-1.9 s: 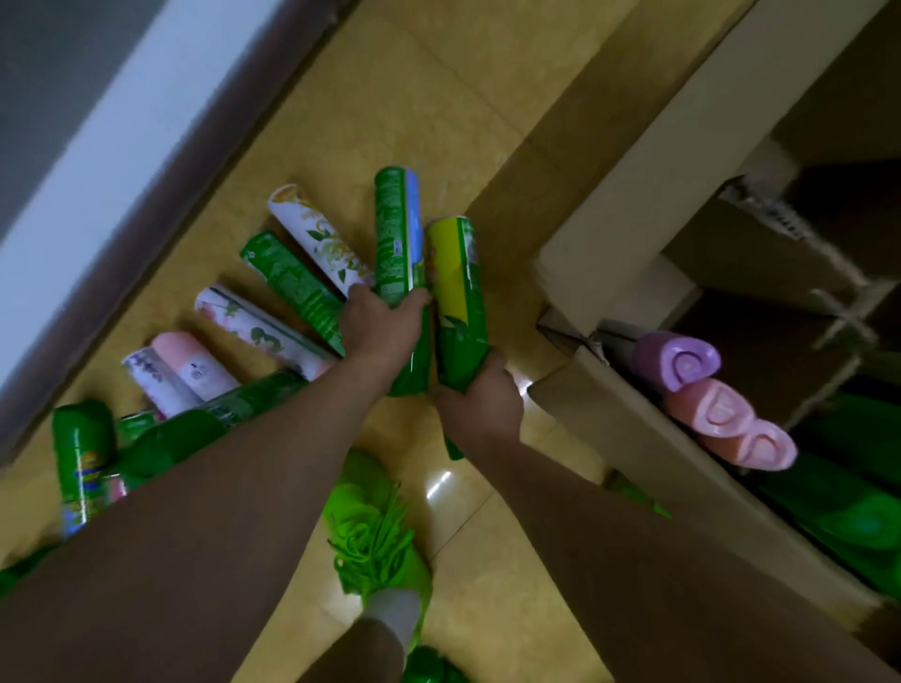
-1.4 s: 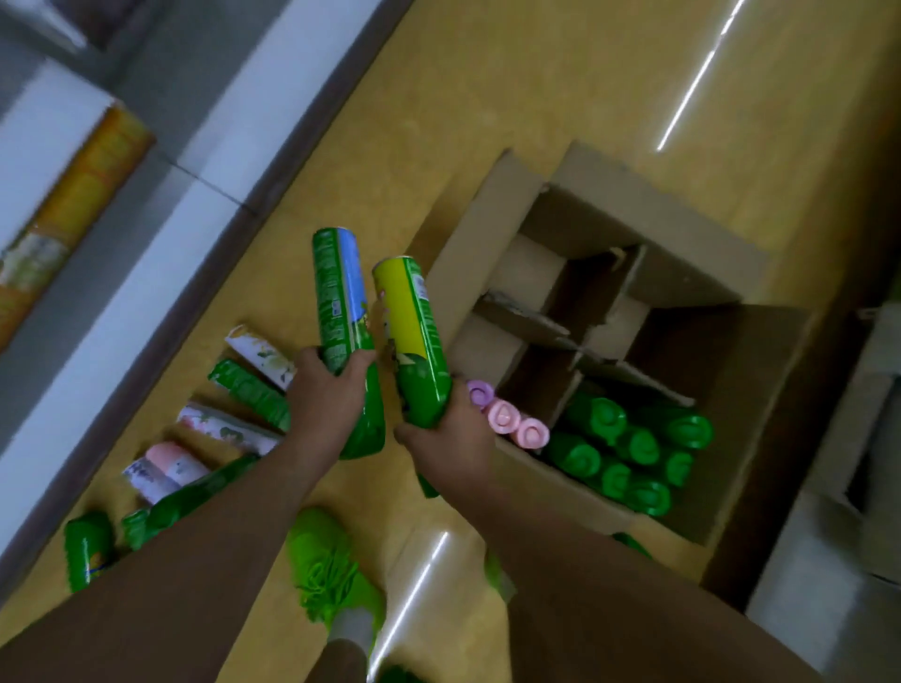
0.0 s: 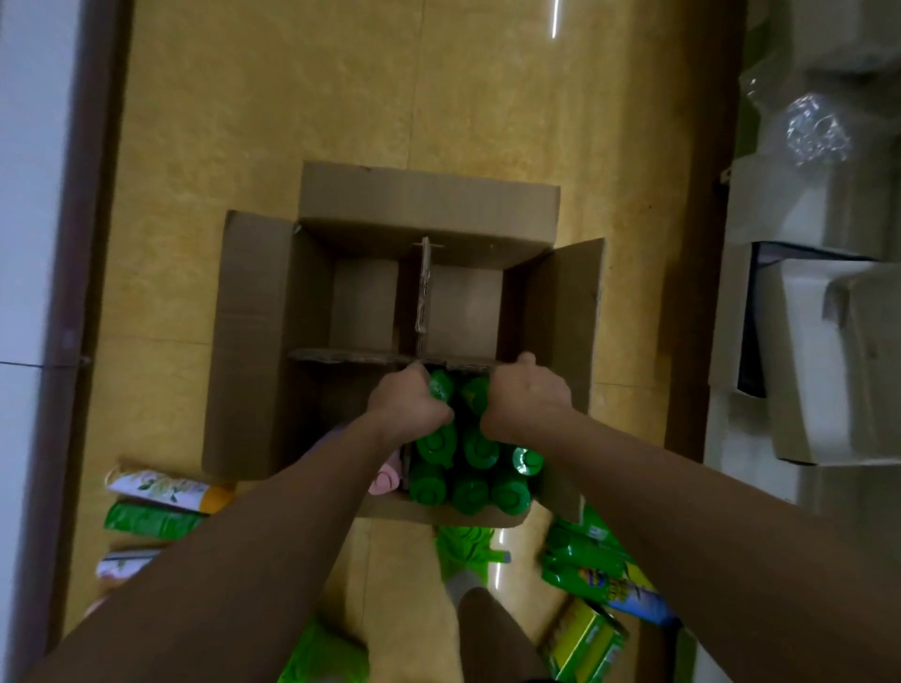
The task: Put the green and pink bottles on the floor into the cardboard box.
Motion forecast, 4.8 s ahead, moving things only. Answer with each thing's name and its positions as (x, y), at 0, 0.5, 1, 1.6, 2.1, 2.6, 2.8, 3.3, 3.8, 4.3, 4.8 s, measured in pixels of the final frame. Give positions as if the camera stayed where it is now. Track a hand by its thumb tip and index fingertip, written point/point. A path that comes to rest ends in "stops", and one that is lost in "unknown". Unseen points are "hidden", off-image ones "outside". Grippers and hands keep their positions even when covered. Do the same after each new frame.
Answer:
green and yellow spray can: (477, 394) (481, 416) stops
green spray can: (94, 672) (94, 672) (94, 672) (94, 672) outside outside outside outside (250, 388) (493, 333) (498, 346)
green spray can: hidden hidden hidden (129, 648) (129, 648) (117, 680) outside (63, 603) (391, 366) (525, 333) (520, 351)
left hand: (454, 417)/(432, 385) (460, 381)/(435, 375) (344, 400)/(327, 378) (152, 632)/(131, 618) outside outside outside outside (253, 428)/(222, 368) (505, 360)/(493, 315) (508, 384)/(505, 323)
right hand: (490, 417)/(504, 397) (458, 413)/(468, 388) (364, 438)/(358, 382) (182, 637)/(161, 576) outside outside outside outside (373, 409)/(374, 338) (527, 351)/(531, 307) (515, 379)/(529, 326)

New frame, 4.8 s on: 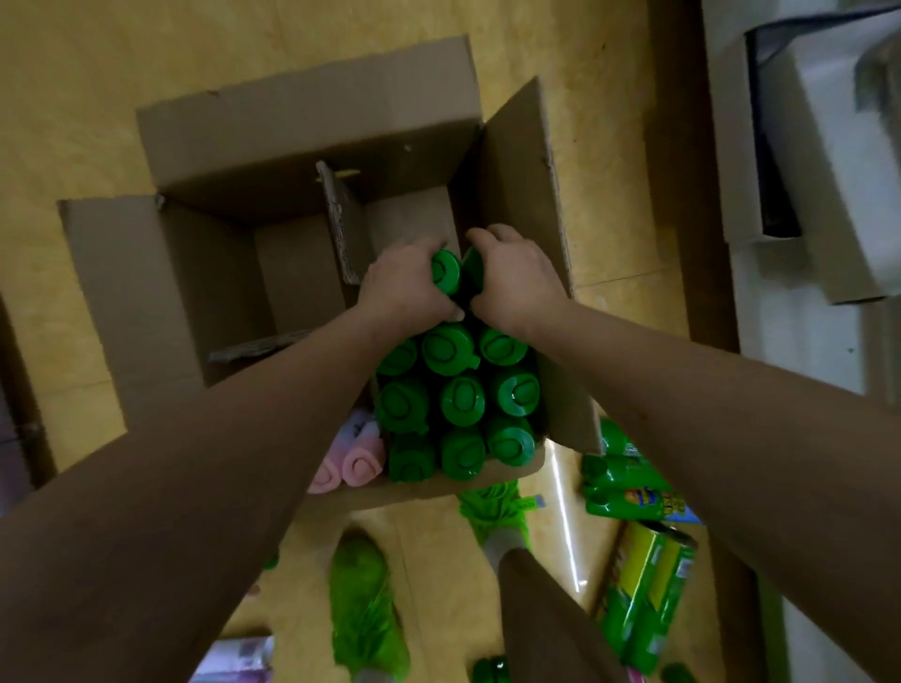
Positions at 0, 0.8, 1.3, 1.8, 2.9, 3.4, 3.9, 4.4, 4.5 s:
green and yellow spray can: (661, 438) (661, 438) (661, 438) (661, 439) (776, 483) (254, 240) (369, 288) (399, 280) (401, 276)
green and blue spray can: (641, 504) (641, 504) (641, 504) (662, 505) (876, 525) (545, 222) (465, 208) (454, 223) (458, 214)
left hand: (465, 313)/(442, 238) (662, 485)/(679, 432) (650, 469)/(647, 424) (632, 464)/(628, 428) (878, 607)/(762, 492) (307, 300)/(253, 228) (393, 310)/(355, 271) (413, 312)/(389, 264) (417, 307)/(395, 247)
right hand: (473, 304)/(474, 232) (653, 547)/(700, 537) (641, 509)/(637, 522) (621, 489)/(625, 515) (822, 585)/(816, 601) (553, 301)/(627, 248) (489, 214)/(486, 160) (465, 227)/(466, 195) (458, 236)/(466, 186)

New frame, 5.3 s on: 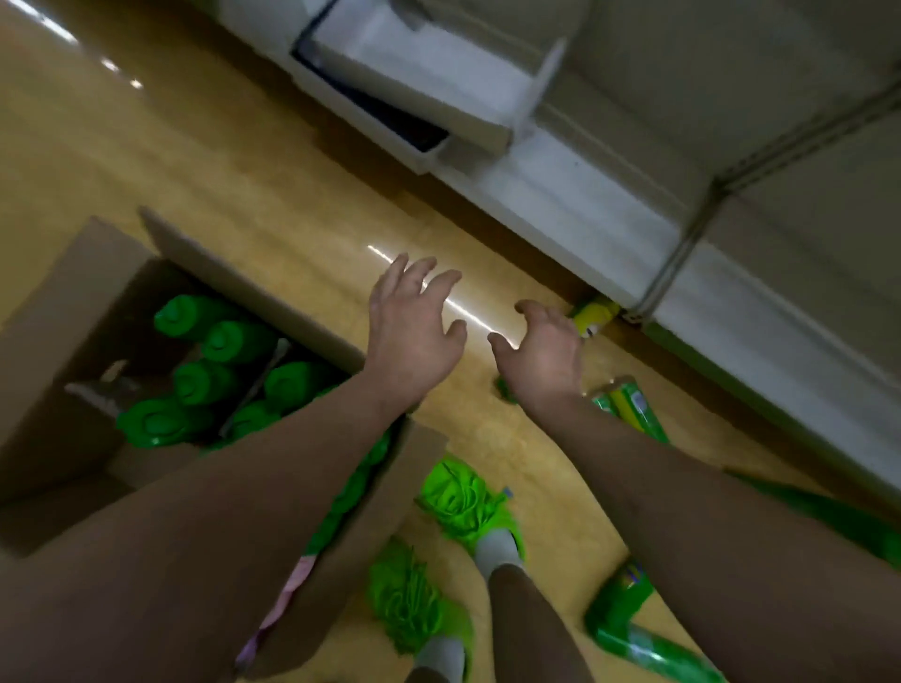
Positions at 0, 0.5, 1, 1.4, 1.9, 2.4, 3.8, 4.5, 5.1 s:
green and yellow spray can: (570, 338) (570, 338) (566, 342) (573, 370) (578, 359) (173, 413) (17, 413) (72, 424) (64, 411)
green and yellow spray can: (605, 406) (605, 406) (610, 453) (598, 451) (620, 441) (447, 455) (137, 355) (173, 357) (142, 365)
left hand: (459, 321)/(452, 274) (562, 414)/(545, 376) (553, 390)/(528, 357) (575, 409)/(539, 383) (601, 401)/(559, 389) (257, 434)/(212, 434) (67, 367)/(66, 384) (147, 391)/(126, 382) (124, 390)/(99, 371)
right hand: (495, 332)/(518, 306) (611, 473)/(638, 471) (609, 483)/(639, 471) (588, 479)/(616, 485) (599, 452)/(628, 468) (378, 548)/(456, 510) (131, 383)/(103, 360) (160, 375)/(140, 368) (150, 390)/(94, 360)

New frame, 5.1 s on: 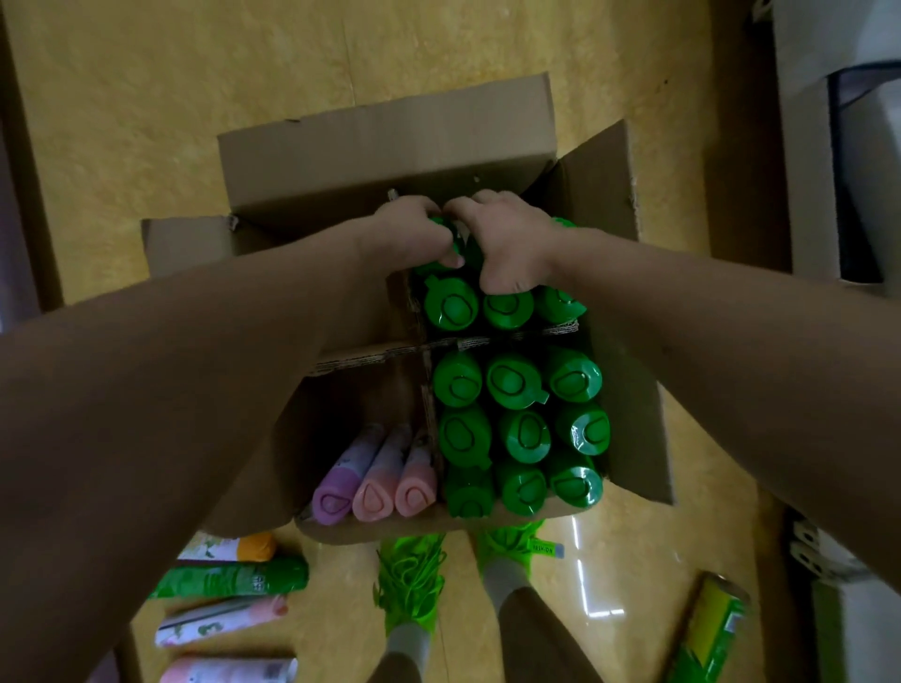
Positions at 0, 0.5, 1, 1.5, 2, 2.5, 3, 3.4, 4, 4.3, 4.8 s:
green and yellow spray can: (476, 242) (497, 251) stops
green and pink spray can: outside outside outside outside outside outside outside outside (798, 601) (631, 351) (475, 164)
green and blue spray can: outside outside outside outside outside outside outside outside (806, 606) (741, 391) (652, 188)
left hand: (460, 259)/(439, 213) (504, 289)/(489, 206) (763, 607)/(810, 524) outside outside outside outside outside (751, 631)/(703, 568) (639, 418)/(554, 343) (506, 164)/(467, 100)
right hand: (482, 280)/(455, 206) (559, 325)/(586, 237) (725, 640)/(796, 612) outside outside outside outside outside outside (714, 484)/(758, 482) (642, 234)/(706, 214)

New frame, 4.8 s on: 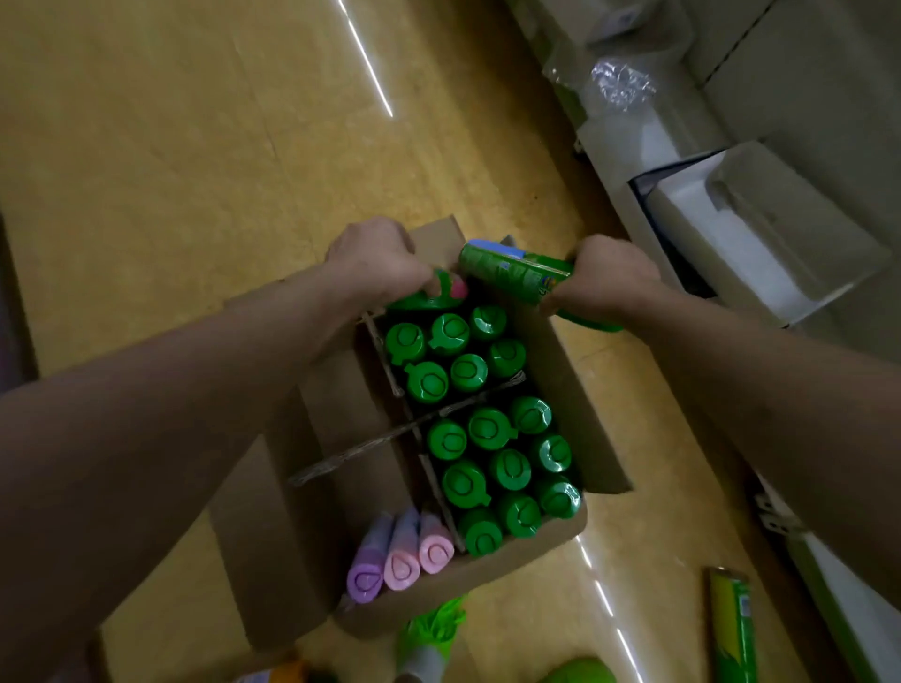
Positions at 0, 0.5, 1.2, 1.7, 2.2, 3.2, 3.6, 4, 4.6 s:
green and pink spray can: (429, 292) (433, 291) (453, 290) (435, 292) stops
green and blue spray can: (535, 277) (477, 283) (471, 276) stops
green and yellow spray can: (732, 625) (732, 625) (732, 625) (732, 625) (732, 625) (731, 651) (749, 669) (757, 576) (483, 397)
white spray can with orange cap: outside outside outside outside outside outside outside (895, 674) (646, 498)
left hand: (445, 285)/(412, 254) (455, 304)/(432, 274) (499, 310)/(482, 265) (701, 514)/(715, 459) outside/(751, 675) outside outside (849, 615)/(792, 601) (569, 385)/(516, 406)
right hand: (535, 306)/(567, 286) (494, 283)/(496, 256) (530, 329)/(537, 295) (697, 538)/(728, 523) outside outside outside (841, 643)/(847, 661) (574, 518)/(603, 499)

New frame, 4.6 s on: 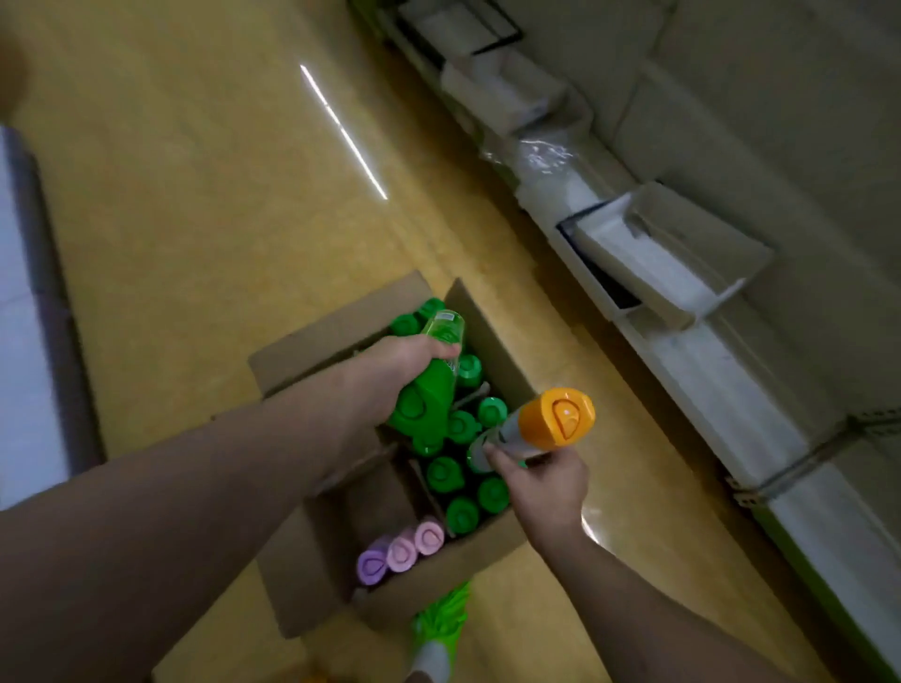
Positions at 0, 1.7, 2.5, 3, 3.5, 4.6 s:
green and yellow spray can: (429, 383) hidden (381, 341) (375, 347) (375, 346) (382, 353)
white spray can with orange cap: (535, 428) (404, 437) (391, 479) (392, 489) (394, 493) (414, 506)
right hand: (486, 446)/(517, 441) (373, 452)/(396, 443) (376, 493)/(386, 461) (383, 500)/(389, 468) (386, 504)/(391, 468) (408, 533)/(413, 505)

